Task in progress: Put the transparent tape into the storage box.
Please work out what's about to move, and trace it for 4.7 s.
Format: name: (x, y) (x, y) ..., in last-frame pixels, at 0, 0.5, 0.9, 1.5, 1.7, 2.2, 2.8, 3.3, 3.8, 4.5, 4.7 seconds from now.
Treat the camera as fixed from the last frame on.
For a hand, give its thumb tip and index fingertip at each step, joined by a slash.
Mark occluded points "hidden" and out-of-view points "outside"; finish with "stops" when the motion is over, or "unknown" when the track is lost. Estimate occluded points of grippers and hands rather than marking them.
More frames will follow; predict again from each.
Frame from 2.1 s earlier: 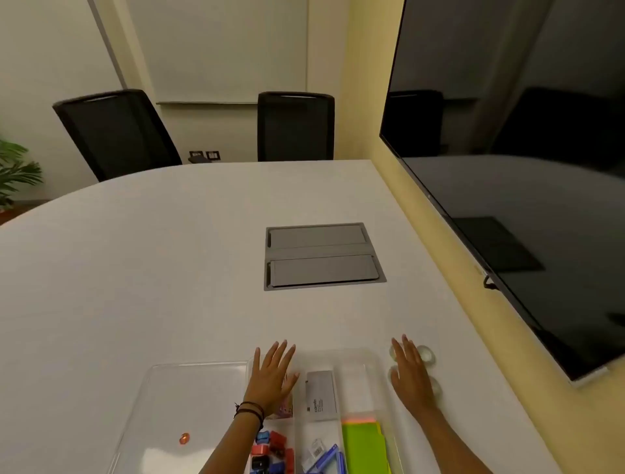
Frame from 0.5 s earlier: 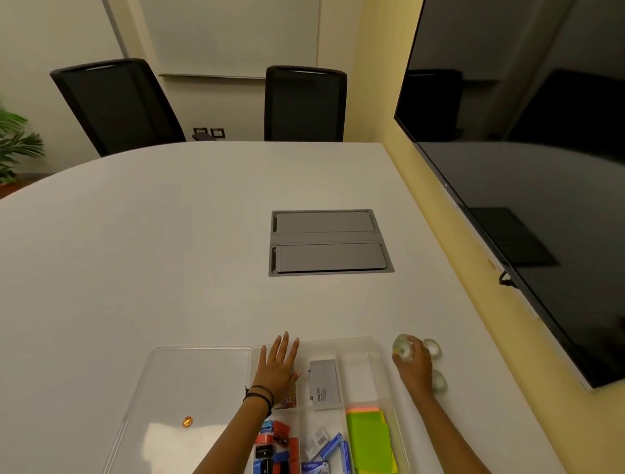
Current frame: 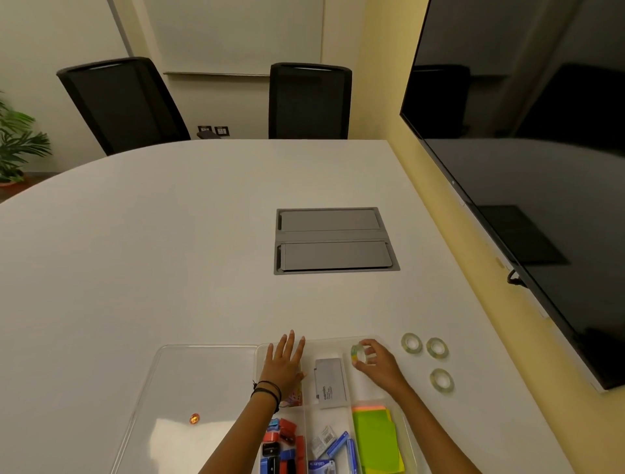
transparent tape roll: (359, 354) (353, 365) stops
transparent tape roll: (412, 343) (412, 343) (412, 343) (412, 343) (405, 346) (405, 378) (394, 363) (369, 373) (366, 378) stops
left hand: (305, 370)/(302, 335) (306, 370)/(302, 337) (314, 399)/(298, 334) (314, 391)/(295, 329) (311, 399)/(298, 349) (316, 391)/(294, 319) (306, 369)/(302, 333) stops
right hand: (352, 362)/(359, 347) (350, 372)/(351, 351) (355, 359)/(347, 346) (403, 345)/(404, 322) (404, 357)/(400, 333) (407, 388)/(401, 368) (397, 351)/(390, 359) (368, 380)/(361, 361) (373, 381)/(358, 369) (435, 399)/(438, 371) (434, 402)/(432, 383)

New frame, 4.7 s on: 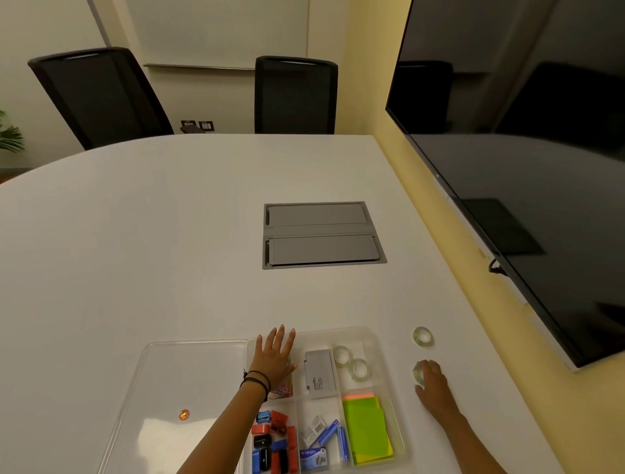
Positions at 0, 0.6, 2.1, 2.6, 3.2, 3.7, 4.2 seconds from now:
transparent tape roll: (421, 372) (396, 354) (347, 379) stops
transparent tape roll: (423, 336) (423, 336) (419, 335) (415, 353) (392, 371) (358, 353) (354, 352)
left hand: (295, 362)/(292, 329) (299, 361)/(296, 328) (300, 339)/(287, 308) (298, 336)/(286, 309) (297, 365)/(290, 328) stops
right hand: (421, 388)/(418, 370) (394, 346)/(396, 343) (412, 347)/(420, 322) (417, 370)/(412, 352) (386, 366)/(391, 366) (353, 361)/(354, 342) (363, 364)/(350, 343)

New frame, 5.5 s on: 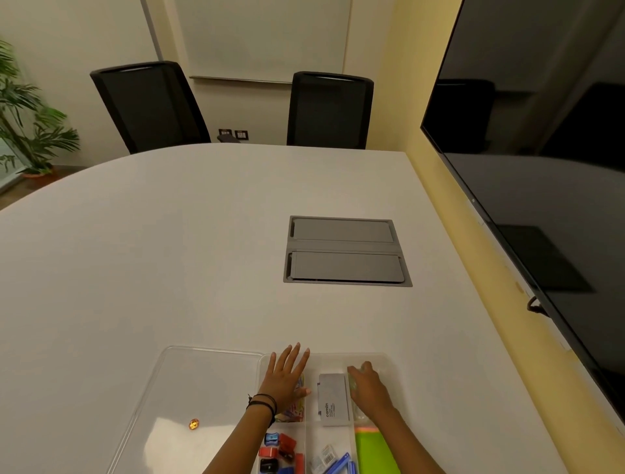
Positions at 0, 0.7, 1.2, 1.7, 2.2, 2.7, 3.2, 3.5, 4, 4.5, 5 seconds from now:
left hand: (320, 412)/(293, 331) (312, 415)/(297, 354) (314, 406)/(298, 344) (311, 409)/(293, 331) (313, 414)/(300, 334) (315, 412)/(300, 333) (316, 414)/(298, 332) (319, 409)/(294, 330) (310, 387)/(306, 348) stops
right hand: (353, 385)/(347, 367) (366, 386)/(356, 369) (375, 385)/(378, 355) (363, 395)/(376, 369) (372, 397)/(365, 412) (380, 400)/(377, 402) (377, 399)/(374, 404) (375, 400)/(369, 404) (353, 408)/(364, 402) (366, 407)/(368, 396) (363, 407)/(371, 386)

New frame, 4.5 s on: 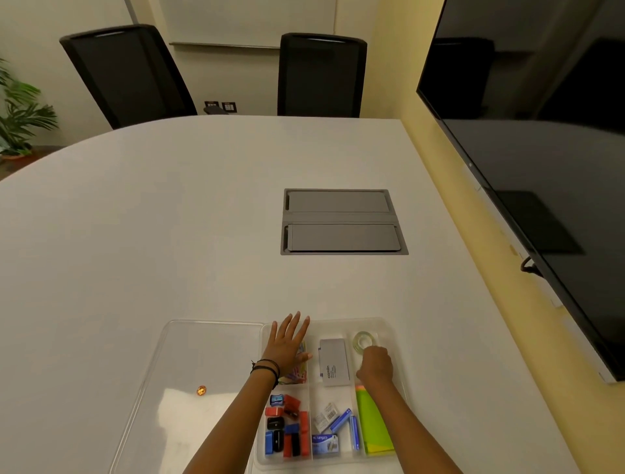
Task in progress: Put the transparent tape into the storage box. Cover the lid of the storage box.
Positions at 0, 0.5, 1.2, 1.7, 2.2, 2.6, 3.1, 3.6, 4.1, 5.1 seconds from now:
clear plastic lid with orange sticker: (201, 389) (201, 389) (201, 389) (201, 389) (201, 389) (203, 391) (204, 392) (173, 369) (185, 338) (332, 359)
left hand: (311, 352)/(306, 316) (311, 351)/(306, 313) (314, 338)/(308, 304) (303, 331)/(296, 299) (169, 389)/(151, 366) (122, 450)/(124, 454) (130, 449)/(120, 445) (77, 403)/(82, 393) (69, 368)/(70, 349) (254, 344)/(240, 319)
right hand: (365, 367)/(367, 358) (363, 368)/(370, 349) (361, 355)/(369, 337) (357, 345)/(368, 329) (259, 386)/(250, 369) (230, 468)/(225, 444) (245, 463)/(225, 453) (226, 417)/(213, 413) (306, 338)/(298, 308) (409, 362)/(409, 348)

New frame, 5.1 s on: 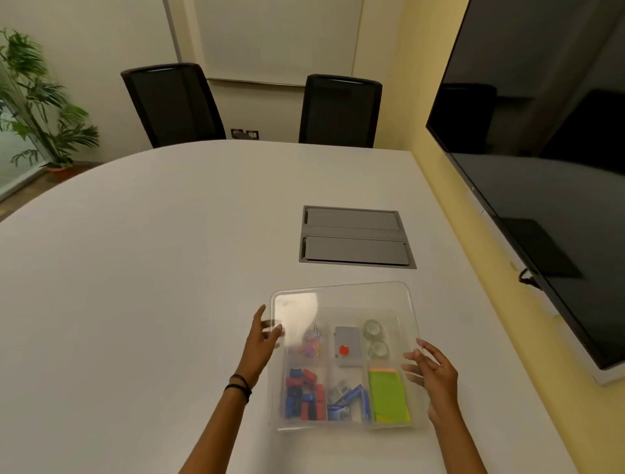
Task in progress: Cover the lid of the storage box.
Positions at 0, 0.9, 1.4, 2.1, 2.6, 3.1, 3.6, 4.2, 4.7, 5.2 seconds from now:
clear plastic lid with orange sticker: (345, 352) (345, 362) (345, 363) (346, 367) (344, 369) (344, 370) (346, 371) (346, 374) (343, 367) (339, 358)
left hand: (279, 326)/(267, 306) (301, 360)/(297, 343) (286, 352)/(284, 341) (282, 318)/(288, 328) (288, 308)/(293, 315) (287, 308)/(290, 311) (287, 308)/(289, 311) (288, 310)/(292, 312) (290, 296)/(284, 310) (287, 290)/(282, 304)
right hand: (416, 352)/(416, 341) (409, 374)/(413, 363) (406, 373)/(412, 364) (395, 331)/(399, 318) (395, 333)/(397, 314) (397, 335)/(398, 315) (401, 324)/(399, 323) (397, 318)/(394, 320) (391, 310)/(393, 319) (387, 303)/(396, 314)

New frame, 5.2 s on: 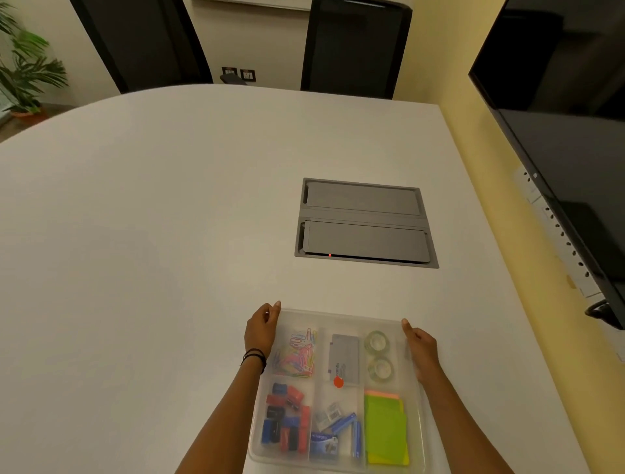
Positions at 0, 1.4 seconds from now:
left hand: (277, 302)/(271, 323) (264, 363)/(263, 373)
right hand: (403, 322)/(415, 341) (414, 390)/(419, 414)

